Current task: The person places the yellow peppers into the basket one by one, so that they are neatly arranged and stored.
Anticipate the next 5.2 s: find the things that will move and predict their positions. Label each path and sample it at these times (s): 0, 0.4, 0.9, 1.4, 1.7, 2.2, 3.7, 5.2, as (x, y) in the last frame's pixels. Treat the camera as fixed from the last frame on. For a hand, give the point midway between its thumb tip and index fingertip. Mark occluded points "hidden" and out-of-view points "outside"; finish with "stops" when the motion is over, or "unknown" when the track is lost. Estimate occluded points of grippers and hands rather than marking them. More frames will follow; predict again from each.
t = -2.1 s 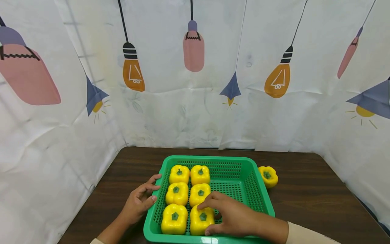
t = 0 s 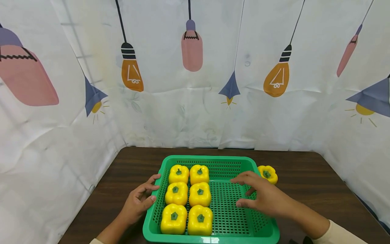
yellow bell pepper: (268, 174) (268, 174) (268, 174) (268, 174) (268, 174) (267, 175) (271, 170) (261, 166)
right hand: (228, 196) (240, 184) (251, 175) (258, 172) (260, 170) (261, 172) (265, 170) (255, 166)

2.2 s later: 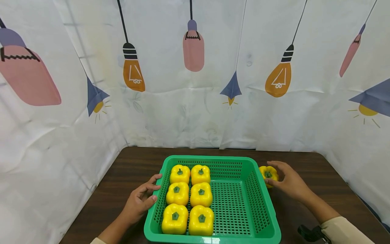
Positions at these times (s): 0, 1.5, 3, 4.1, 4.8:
yellow bell pepper: (269, 176) (273, 171) (262, 167) (240, 182) (231, 194)
right hand: (262, 173) (267, 170) (256, 167) (233, 183) (224, 197)

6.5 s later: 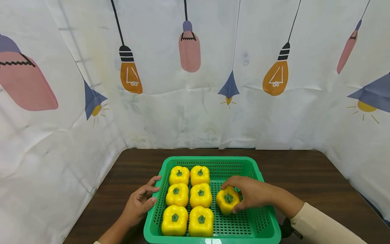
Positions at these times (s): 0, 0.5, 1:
right hand: (221, 203) (228, 197) (247, 182)

